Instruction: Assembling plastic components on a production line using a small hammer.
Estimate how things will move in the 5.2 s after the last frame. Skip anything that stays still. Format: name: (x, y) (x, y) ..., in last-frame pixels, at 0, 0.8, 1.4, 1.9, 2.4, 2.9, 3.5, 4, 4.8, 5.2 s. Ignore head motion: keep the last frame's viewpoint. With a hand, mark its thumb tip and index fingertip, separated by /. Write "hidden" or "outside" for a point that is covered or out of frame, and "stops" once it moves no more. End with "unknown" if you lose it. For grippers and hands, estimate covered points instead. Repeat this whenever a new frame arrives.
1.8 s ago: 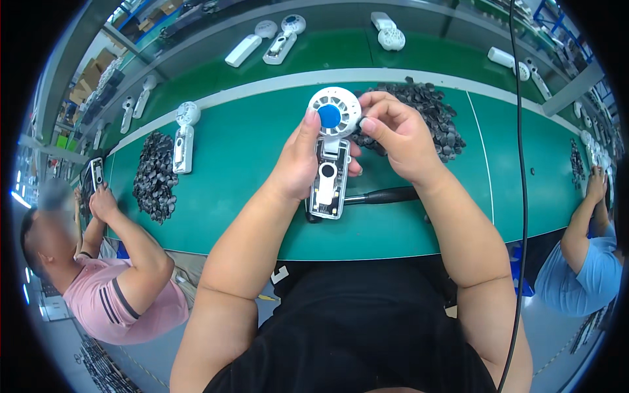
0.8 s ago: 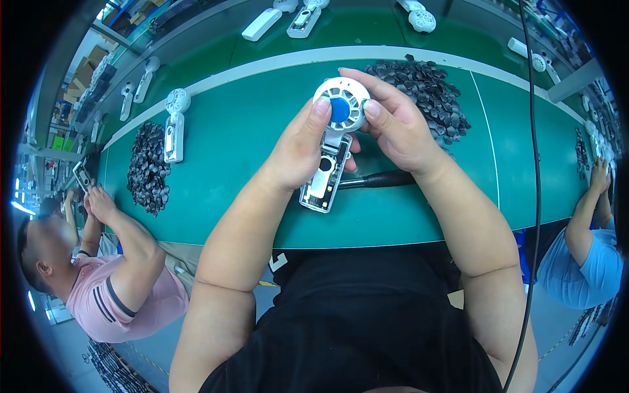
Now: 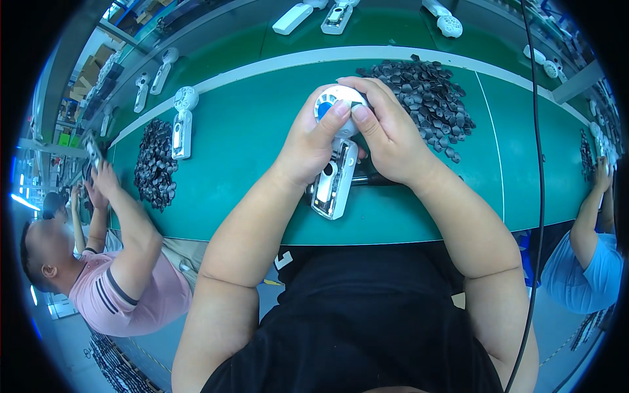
white handheld fan with ball-shaped head: (337, 150) (336, 149) (283, 114) (296, 120) (313, 130) (322, 142) (329, 150) stops
small hammer with black grip: (366, 180) (366, 180) (392, 102) (381, 91) (389, 83) (377, 191) stops
black plastic pentagon piece: (356, 107) (348, 102) (263, 64) (287, 69) (311, 82) (336, 96) (377, 118) (372, 111) (359, 119) (352, 117)
left hand: (346, 101)/(353, 94) (333, 93)/(350, 98) (243, 64)/(282, 66) (274, 65)/(302, 72) (285, 70)/(323, 82) (321, 87)/(336, 90) (337, 99)/(353, 102) (334, 95)/(351, 101) (342, 108)/(354, 104) (331, 95)/(350, 100)
right hand: (354, 109)/(345, 83) (358, 108)/(343, 84) (400, 125)/(403, 120) (391, 102)/(382, 94) (398, 106)/(384, 84) (359, 139)/(360, 124) (377, 121)/(379, 114) (378, 119)/(376, 113) (375, 126)/(373, 125) (361, 125)/(367, 120)

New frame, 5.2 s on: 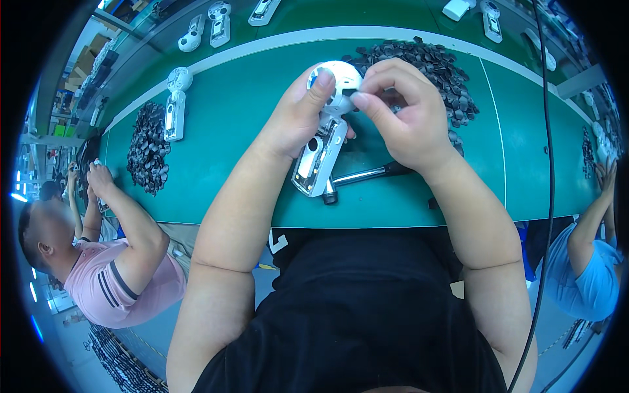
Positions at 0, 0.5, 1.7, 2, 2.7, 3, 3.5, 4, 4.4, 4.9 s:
white handheld fan with ball-shaped head: (327, 129) (327, 131) (315, 116) (317, 114) (316, 119) (322, 119) (308, 107) (319, 107) (325, 114) (331, 132)
small hammer with black grip: (376, 172) (376, 172) (400, 73) (404, 67) (475, 94) (424, 90) (415, 144) stops
black plastic pentagon piece: (351, 93) (354, 86) (322, 66) (323, 65) (326, 69) (332, 72) (310, 55) hidden hidden hidden
black plastic pentagon piece: hidden hidden (436, 186) (436, 186) (436, 186) (436, 186) (436, 186) (438, 183) (433, 152) (386, 116)
left hand: (329, 68)/(349, 78) (345, 76)/(353, 78) (313, 60)/(334, 72) (311, 61)/(333, 71) (304, 52)/(341, 74) (304, 50)/(345, 74) (292, 47)/(316, 61) (336, 68)/(323, 53) (360, 95)/(337, 62) (374, 127)/(356, 74)
right hand: (361, 102)/(367, 97) (354, 97)/(365, 98) (380, 90)/(370, 63) (375, 92)/(365, 65) (433, 91)/(413, 56) (395, 100)/(380, 71) (431, 155)/(431, 142) (441, 187)/(446, 180) (427, 163)/(433, 162) (389, 126)/(399, 114)

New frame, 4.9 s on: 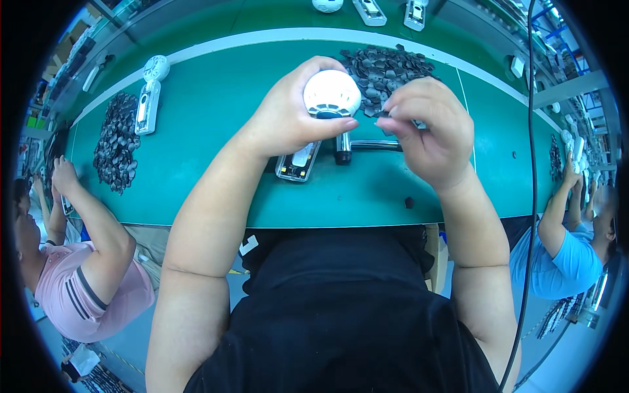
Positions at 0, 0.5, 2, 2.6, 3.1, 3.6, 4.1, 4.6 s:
white handheld fan with ball-shaped head: (313, 130) (309, 135) (300, 114) (304, 119) (304, 130) (276, 33) (254, 48) (302, 53)
small hammer with black grip: (391, 145) (391, 145) (412, 106) (491, 152) (399, 142) (408, 145) stops
black plastic pentagon piece: (382, 115) (349, 109) (309, 62) (324, 72) (336, 98) hidden hidden hidden
black plastic pentagon piece: (409, 203) (409, 203) (409, 203) (409, 203) (409, 203) (407, 199) (370, 117) (367, 91)
left hand: (357, 127)/(342, 75) (356, 135)/(345, 82) (335, 81)/(325, 59) (349, 98)/(328, 63) (347, 120)/(336, 77) (237, 26)/(257, 20) (257, 42)/(286, 44) (330, 80)/(332, 66)
right hand: (376, 126)/(389, 114) (361, 111)/(360, 102) (425, 127)/(424, 119) (448, 142)/(421, 129) (408, 140)/(412, 135) (409, 202)/(413, 195) (369, 129)/(373, 117) (376, 102)/(380, 99)

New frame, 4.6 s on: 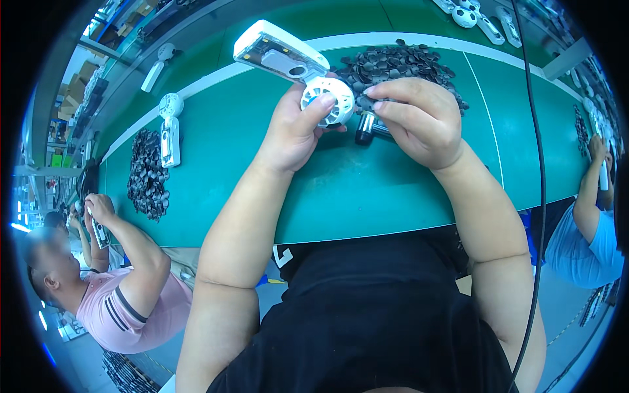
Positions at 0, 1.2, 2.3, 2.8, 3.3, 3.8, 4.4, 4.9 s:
white handheld fan with ball-shaped head: (300, 72) (310, 77) (290, 69) (289, 71) (304, 74) (322, 79) (357, 72) (298, 58)
black plastic pentagon piece: (365, 101) (356, 108) (335, 100) (329, 99) (345, 108) hidden hidden hidden
black plastic pentagon piece: hidden hidden (445, 174) (445, 173) (440, 166) (347, 117) (379, 99) (371, 113)
left hand: (330, 94)/(333, 77) (353, 108)/(328, 76) (321, 84)/(321, 66) (310, 80)/(316, 66) (325, 88)/(324, 69) (349, 112)/(327, 76) (358, 121)/(334, 81) (317, 85)/(325, 65)
right hand: (380, 108)/(381, 106) (359, 107)/(365, 99) (399, 81)/(393, 57) (452, 172)/(456, 163) (447, 177)/(461, 174) (348, 118)/(349, 106) (382, 90)/(393, 76) (384, 114)/(382, 116)

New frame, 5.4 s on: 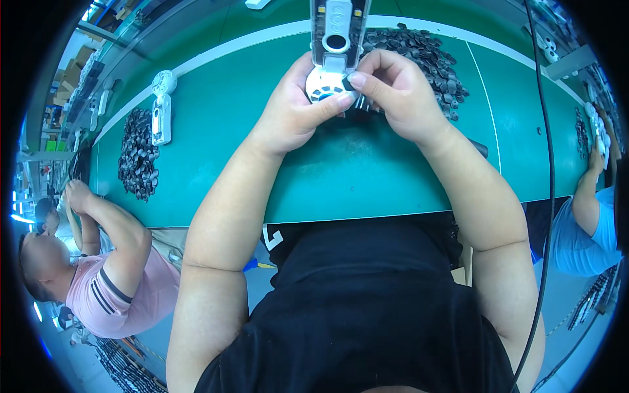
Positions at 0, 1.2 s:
white handheld fan with ball-shaped head: (335, 47) (351, 75)
left hand: (349, 94)/(343, 59) (359, 124)/(353, 83)
right hand: (351, 81)/(354, 80) (343, 110)/(329, 88)

